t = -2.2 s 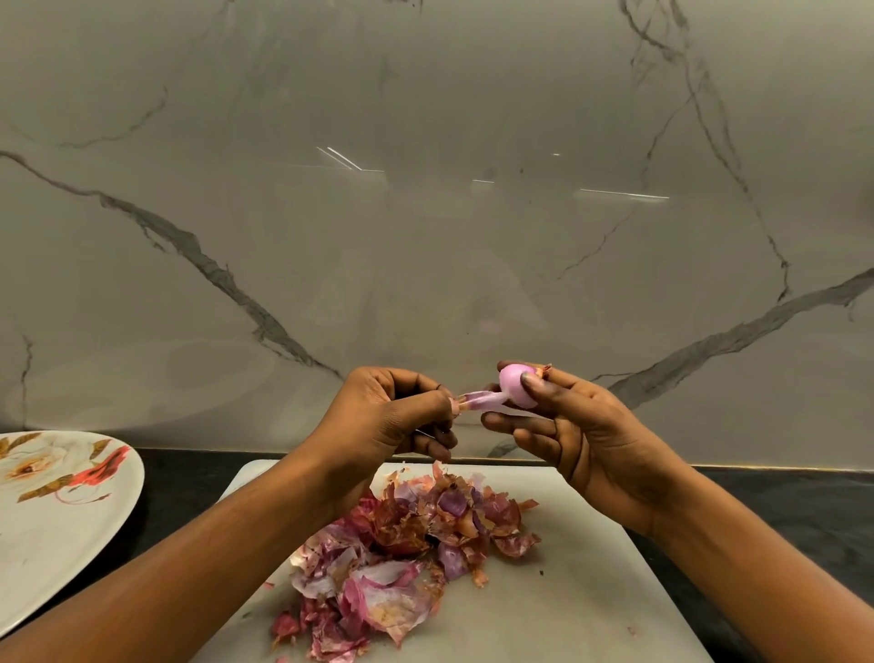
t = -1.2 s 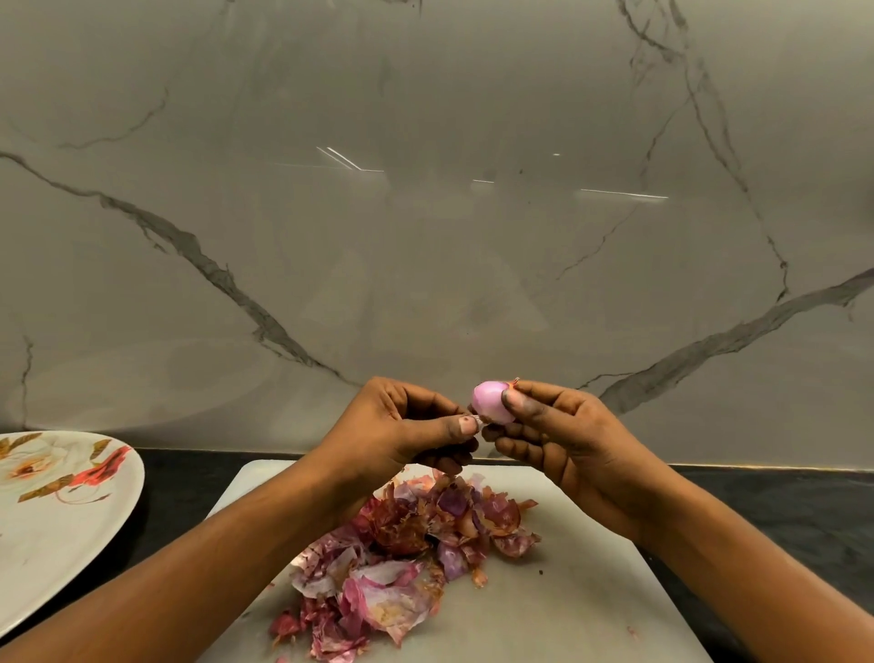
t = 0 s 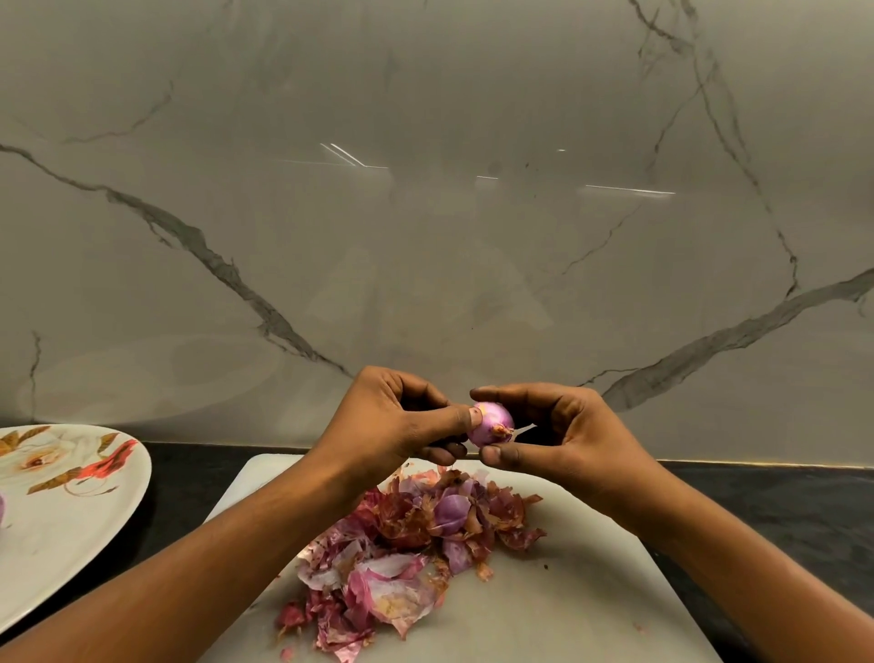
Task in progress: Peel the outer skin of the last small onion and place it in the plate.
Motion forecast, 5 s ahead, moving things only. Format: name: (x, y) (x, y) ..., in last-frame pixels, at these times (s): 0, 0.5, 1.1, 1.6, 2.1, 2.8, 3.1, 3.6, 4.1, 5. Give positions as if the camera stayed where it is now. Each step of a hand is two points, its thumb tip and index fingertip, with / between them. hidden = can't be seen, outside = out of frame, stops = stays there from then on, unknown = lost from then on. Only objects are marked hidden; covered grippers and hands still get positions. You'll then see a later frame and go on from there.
small purple onion: (489, 422) (490, 424) (490, 427) (489, 429) (487, 426) (488, 418) (493, 410) (500, 398) (491, 415) (518, 382)
left hand: (472, 419)/(464, 423) (476, 420)/(465, 425) (472, 411)/(466, 426) (457, 415)/(459, 429) (466, 412)/(468, 419) (456, 408)/(449, 418) (445, 406)/(440, 416) (455, 431)/(462, 425) (469, 416)/(464, 420) (473, 410)/(448, 417)
right hand: (492, 462)/(478, 397) (494, 463)/(481, 397) (489, 463)/(477, 400) (490, 465)/(477, 399) (489, 458)/(479, 401) (493, 438)/(482, 392) (504, 428)/(492, 387) (503, 426)/(502, 377) (489, 450)/(489, 392) (534, 382)/(506, 367)

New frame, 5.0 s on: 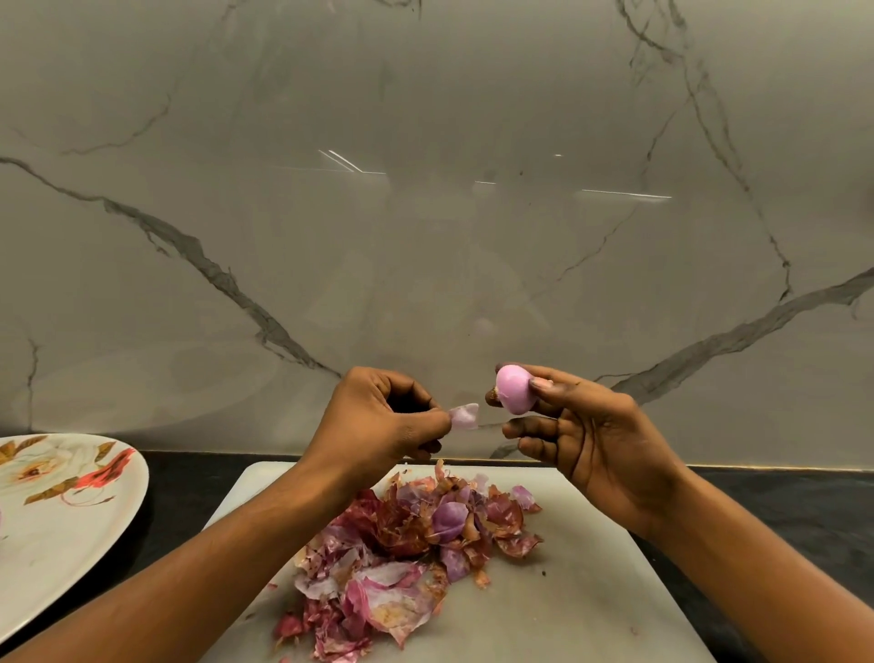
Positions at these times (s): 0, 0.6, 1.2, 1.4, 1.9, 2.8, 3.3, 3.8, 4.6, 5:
small purple onion: (515, 388) (491, 413) (494, 410) (493, 411) (495, 414) (498, 408) (506, 401) (483, 418) (156, 403) outside
left hand: (469, 417)/(445, 424) (480, 427)/(472, 420) (475, 428)/(473, 421) (469, 424)/(469, 420) (454, 420)/(458, 423) (471, 418)/(474, 400) (461, 427)/(461, 416) (493, 457)/(485, 387) (167, 449)/(166, 369) outside
right hand: (530, 389)/(503, 374) (507, 416)/(482, 399) (509, 412)/(488, 395) (513, 414)/(485, 398) (515, 415)/(482, 400) (523, 409)/(487, 396) (524, 399)/(493, 394) (500, 432)/(485, 401) (487, 441)/(469, 432) (478, 471)/(458, 451)

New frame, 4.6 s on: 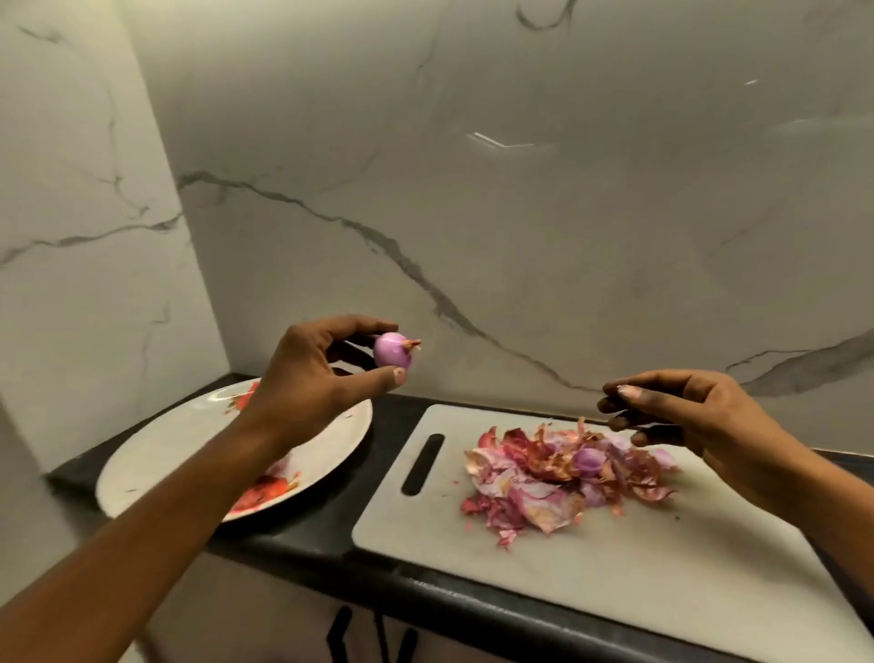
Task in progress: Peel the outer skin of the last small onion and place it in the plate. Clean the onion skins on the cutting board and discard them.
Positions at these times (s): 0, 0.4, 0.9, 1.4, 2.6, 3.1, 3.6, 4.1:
small purple onion: (393, 351) (309, 408) (320, 434) hidden (311, 434) stops
white cutting board: (601, 522) (601, 522) (601, 522) (601, 522) (569, 505) (575, 490) (558, 519) (554, 552)
pile of onion skins: (560, 474) (560, 474) (560, 474) (560, 474) (560, 474) (560, 474) (545, 457) (562, 414)
left hand: (402, 379)/(398, 330) (317, 425)/(317, 382) (331, 436)/(328, 406) (366, 430)/(366, 396) (434, 462)/(412, 422) (422, 405)/(422, 393) (397, 458)/(403, 442) (385, 461)/(385, 443)
right hand: (626, 396)/(611, 390) (616, 418)/(599, 403) (622, 422)/(596, 408) (632, 410)/(617, 394) (733, 521)/(782, 479) (747, 509)/(791, 496) (462, 549)/(429, 497) (513, 480)/(486, 429)

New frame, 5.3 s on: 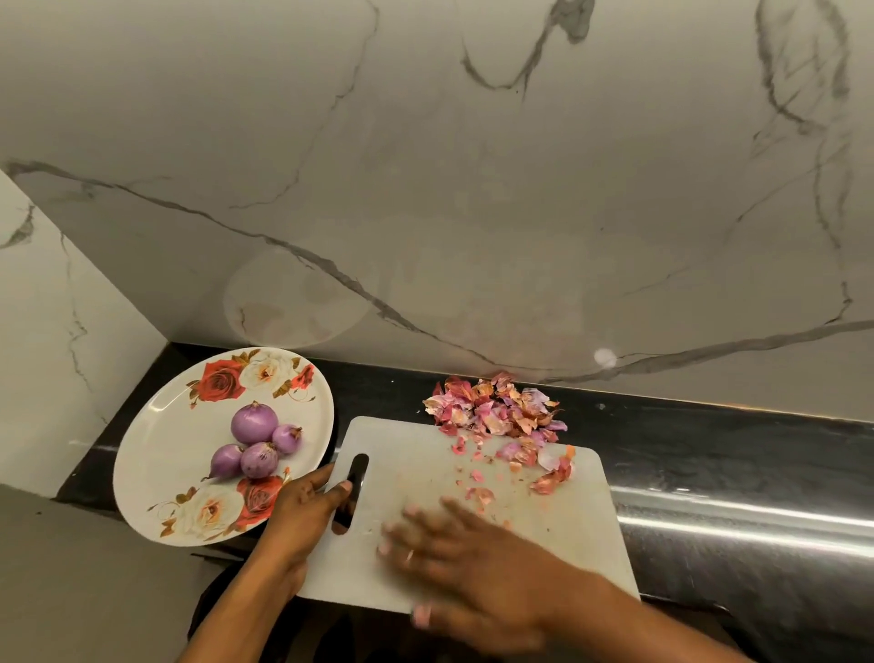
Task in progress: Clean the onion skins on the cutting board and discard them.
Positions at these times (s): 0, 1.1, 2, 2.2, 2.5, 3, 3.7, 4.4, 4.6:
white cutting board: (467, 521) (467, 524) (457, 535) (454, 536) (451, 515) (442, 516) (438, 525) (436, 522) (432, 536)
left hand: (347, 486)/(352, 471) (346, 489)/(350, 469) (329, 469)/(336, 470) (325, 476)/(334, 477) (316, 475)/(325, 474) (309, 473)/(318, 471) (310, 478)/(321, 470) (307, 479)/(318, 472) (303, 487)/(317, 478)
right hand: (419, 597)/(381, 535) (438, 482)/(436, 434) (466, 542)/(438, 485) (496, 472)/(482, 429) (470, 585)/(428, 525) (469, 567)/(439, 499) (484, 499)/(469, 441) (498, 522)/(474, 466) (528, 475)/(522, 429)

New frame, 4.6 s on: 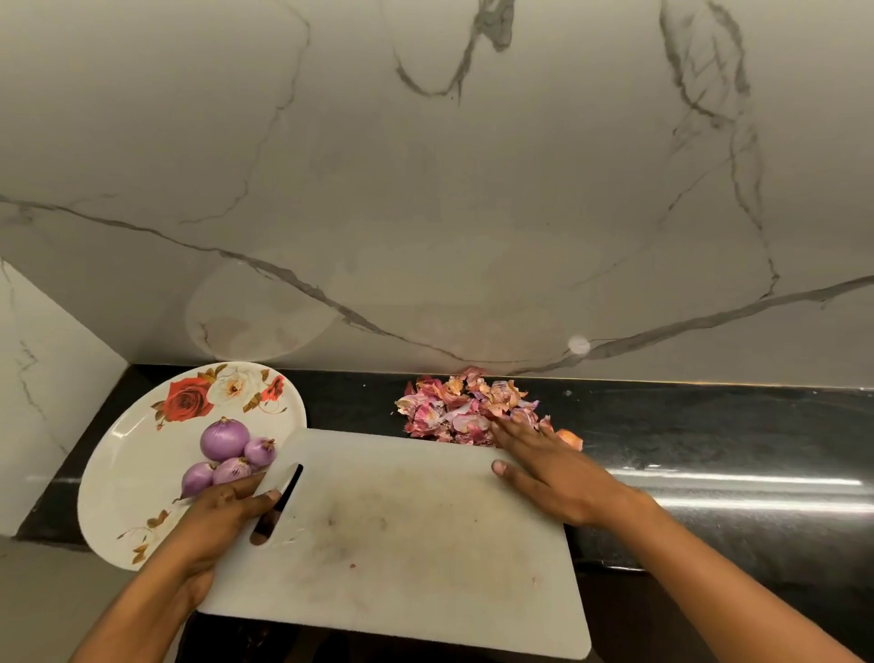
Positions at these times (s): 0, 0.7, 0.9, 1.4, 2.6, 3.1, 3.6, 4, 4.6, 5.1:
white cutting board: (410, 533) (431, 516) (539, 516) (760, 576) (786, 584) stops
left hand: (277, 498)/(291, 488) (314, 471)/(314, 453) (408, 460)/(409, 436) (635, 505)/(637, 480) (474, 440)/(465, 409) (392, 388)/(358, 377) (405, 390)/(392, 366) (414, 394)/(397, 373) (456, 386)/(458, 369) (459, 387)/(472, 380)
right hand: (498, 465)/(492, 420) (552, 466)/(549, 420) (620, 483)/(621, 430) (780, 555)/(801, 511) (594, 456)/(612, 417) (517, 409)/(545, 383) (510, 401)/(515, 381) (518, 392)/(524, 376) (480, 385)/(473, 372) (476, 389)/(467, 384)

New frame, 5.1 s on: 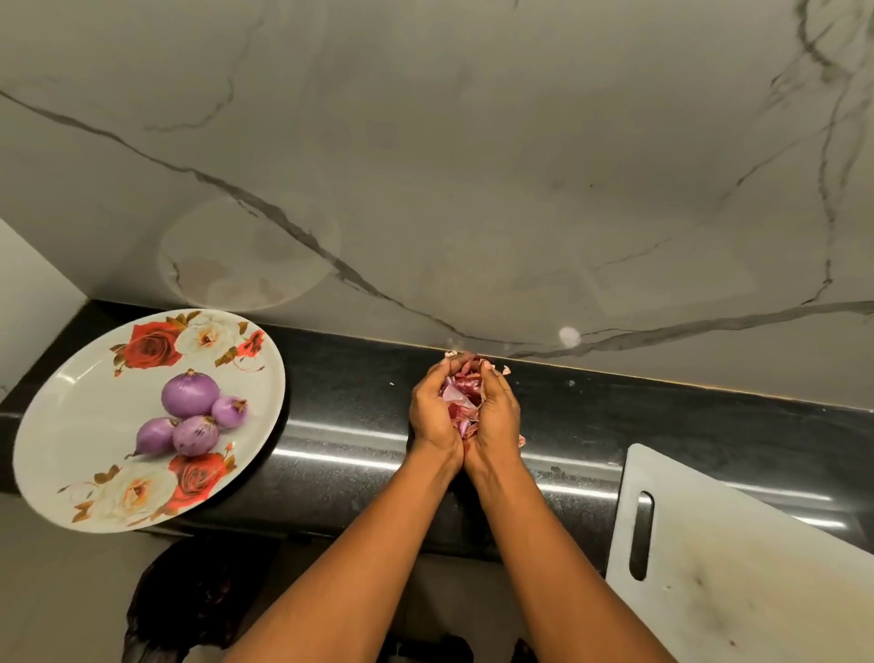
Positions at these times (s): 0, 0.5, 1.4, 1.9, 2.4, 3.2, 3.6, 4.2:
pile of onion skins: (463, 395) (408, 377) (96, 653) (162, 609) (184, 589) (193, 592) stops
left hand: (459, 364)/(474, 358) (391, 342)/(413, 327) (54, 642)/(74, 614) (136, 611)/(143, 595) (150, 609)/(160, 594) (98, 607)/(116, 586) (53, 632)/(78, 603) (118, 574)/(162, 549)
right hand: (476, 369)/(467, 362) (421, 336)/(410, 328) (96, 616)/(89, 614) (162, 591)/(156, 598) (192, 565)/(200, 570) (172, 556)/(166, 562) (134, 583)/(120, 590) (253, 557)/(232, 556)

